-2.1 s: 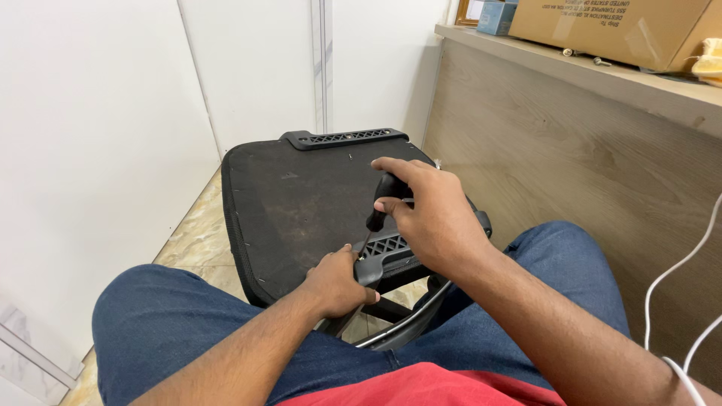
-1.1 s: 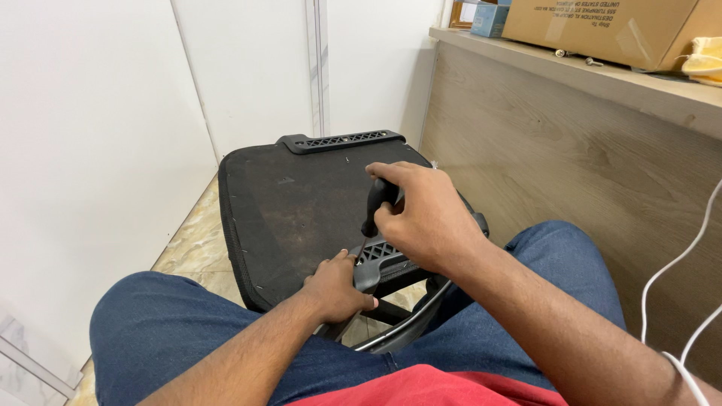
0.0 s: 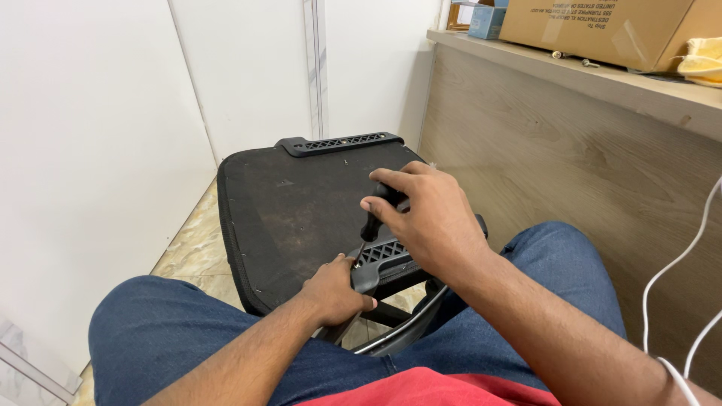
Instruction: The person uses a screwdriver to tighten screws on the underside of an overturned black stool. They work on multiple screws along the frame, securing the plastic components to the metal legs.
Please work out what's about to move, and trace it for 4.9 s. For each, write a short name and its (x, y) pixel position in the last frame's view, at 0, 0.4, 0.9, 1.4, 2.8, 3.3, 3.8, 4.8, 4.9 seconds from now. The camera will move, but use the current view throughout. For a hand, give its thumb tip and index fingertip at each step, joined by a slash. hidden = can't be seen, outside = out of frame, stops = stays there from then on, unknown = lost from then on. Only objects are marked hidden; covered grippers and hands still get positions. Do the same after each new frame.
left hand: (371, 307)/(352, 260) (371, 307)/(352, 261) (369, 297)/(350, 272) (371, 297)/(349, 262) (372, 296)/(354, 270) (373, 301)/(354, 269) (372, 292)/(355, 274) (375, 299)/(356, 282) (375, 300)/(356, 285)
right hand: (370, 205)/(378, 180) (367, 213)/(370, 166) (377, 202)/(366, 166) (376, 207)/(374, 173) (369, 205)/(374, 175) (364, 212)/(366, 183) (374, 207)/(363, 174) (378, 214)/(361, 188) (366, 211)/(364, 182)

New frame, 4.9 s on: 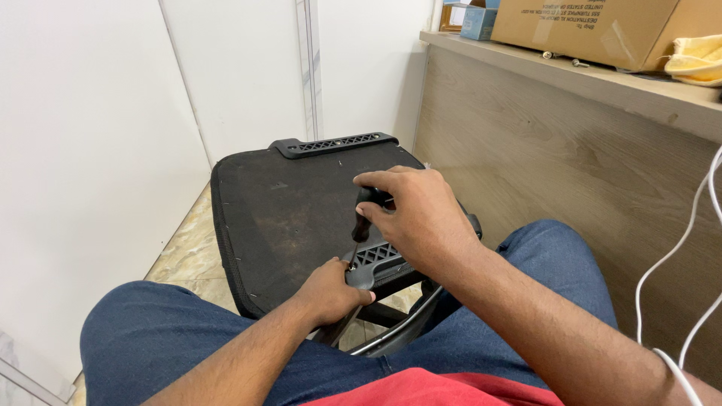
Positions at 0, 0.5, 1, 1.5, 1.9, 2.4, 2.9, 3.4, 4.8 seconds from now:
left hand: (372, 300)/(353, 286) (371, 300)/(346, 264) (370, 298)/(352, 273) (367, 293)/(352, 277) (367, 296)/(350, 277) (369, 294)/(349, 282) (370, 293)/(347, 274) (368, 296)/(350, 277) (369, 298)/(345, 269)
right hand: (361, 211)/(359, 182) (372, 209)/(362, 170) (364, 213)/(371, 186) (356, 216)/(355, 181) (364, 209)/(358, 168) (361, 213)/(359, 178) (362, 209)/(353, 172) (363, 209)/(356, 179) (362, 206)/(387, 186)

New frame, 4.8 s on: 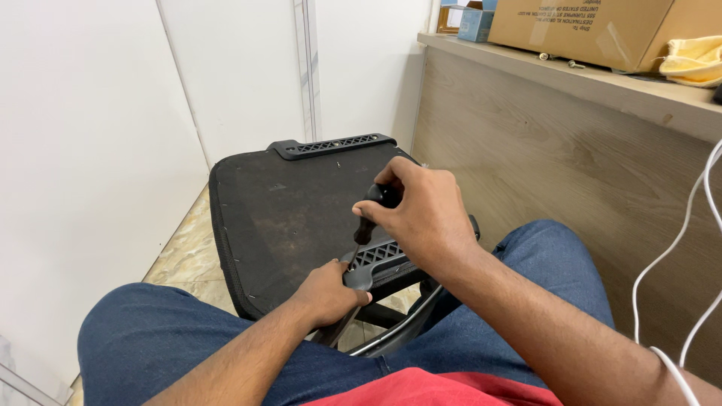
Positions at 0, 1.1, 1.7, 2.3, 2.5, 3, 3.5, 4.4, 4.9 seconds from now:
right hand: (358, 208)/(383, 188) (360, 219)/(362, 188) (351, 216)/(360, 188) (348, 212)/(356, 181) (355, 214)/(360, 188) (351, 205)/(351, 180) (366, 202)/(353, 167) (367, 203)/(356, 165) (352, 202)/(360, 176)

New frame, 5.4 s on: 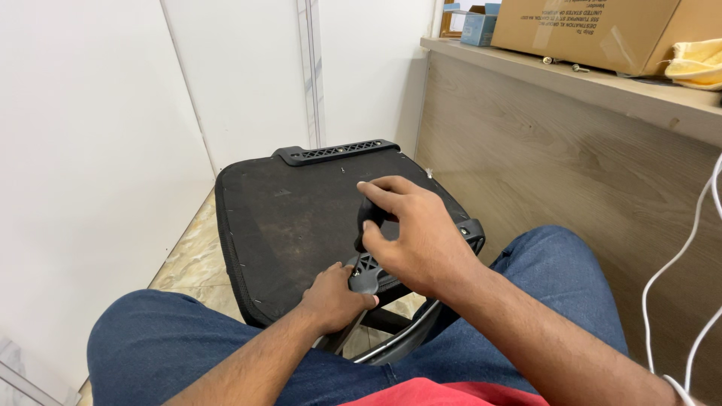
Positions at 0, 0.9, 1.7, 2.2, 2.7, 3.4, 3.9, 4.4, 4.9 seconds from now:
black-handled screwdriver: (362, 232) (366, 233) (374, 241) (374, 241) (379, 240) (361, 226) (368, 229) stops
left hand: (376, 303)/(351, 277) (368, 294)/(351, 292) (372, 301)/(342, 274) (372, 303)/(352, 284) (375, 305)/(350, 277) stops
right hand: (367, 225)/(359, 183) (360, 216)/(377, 196) (372, 209)/(371, 214) (377, 230)/(362, 217) (375, 221)/(382, 221) (360, 229)/(353, 206) (365, 215)/(372, 194) (365, 215)/(372, 199) (371, 217)/(392, 200)

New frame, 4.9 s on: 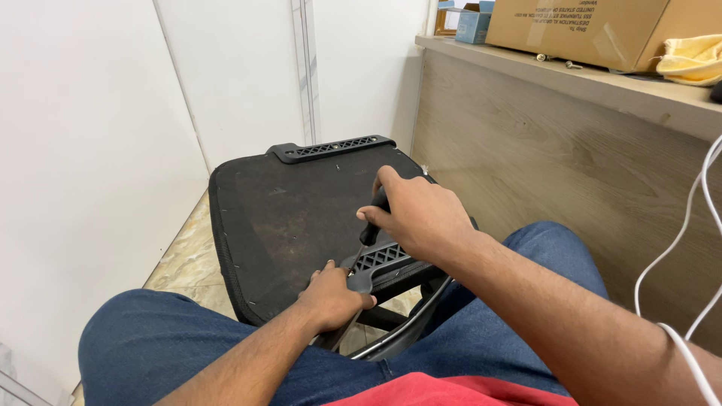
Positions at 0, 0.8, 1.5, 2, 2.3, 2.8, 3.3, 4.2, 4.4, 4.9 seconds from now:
black-handled screwdriver: (370, 230) (362, 232) (351, 232) (361, 228) (360, 229) (362, 228) (366, 220) (355, 226) (349, 228) (358, 231)
left hand: (372, 304)/(346, 275) (370, 297)/(349, 277) (371, 310)/(345, 273) (369, 304)/(345, 271) (369, 307)/(344, 271) (368, 308)/(347, 272) (364, 322)/(342, 266) (367, 310)/(344, 284) (368, 310)/(344, 274) (368, 322)/(344, 277)
right hand: (368, 216)/(389, 198) (358, 223)/(359, 182) (338, 211)/(333, 170) (348, 204)/(354, 180) (364, 209)/(343, 165) (358, 209)/(365, 175) (383, 206)/(358, 162) (356, 210)/(346, 179) (348, 214)/(331, 181) (355, 216)/(354, 188)

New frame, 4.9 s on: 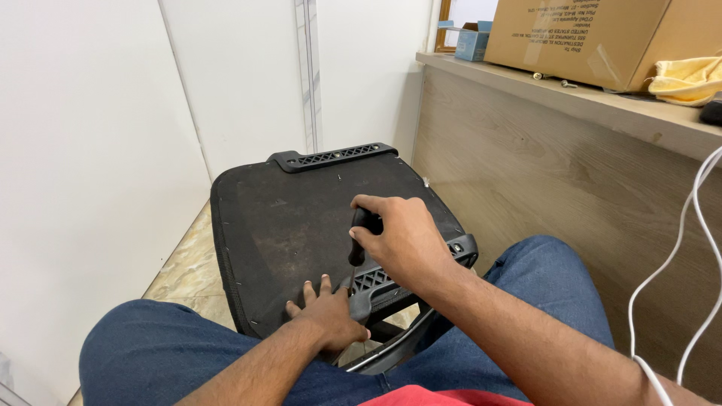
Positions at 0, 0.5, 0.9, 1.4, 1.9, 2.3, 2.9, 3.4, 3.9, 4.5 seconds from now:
left hand: (367, 339)/(344, 293) (364, 329)/(344, 283) (337, 334)/(312, 276) (335, 332)/(308, 276) (332, 323)/(332, 287) (340, 331)/(332, 292) (343, 329)/(332, 289) (347, 326)/(335, 287) (357, 322)/(345, 285) (360, 321)/(342, 276)
right hand: (355, 233)/(355, 206) (350, 233)/(355, 199) (346, 246)/(331, 207) (363, 234)/(369, 203) (375, 229)/(382, 192) (373, 230)/(381, 193) (372, 232)/(378, 193) (363, 238)/(361, 199) (363, 238)/(361, 197) (356, 239)/(347, 196)

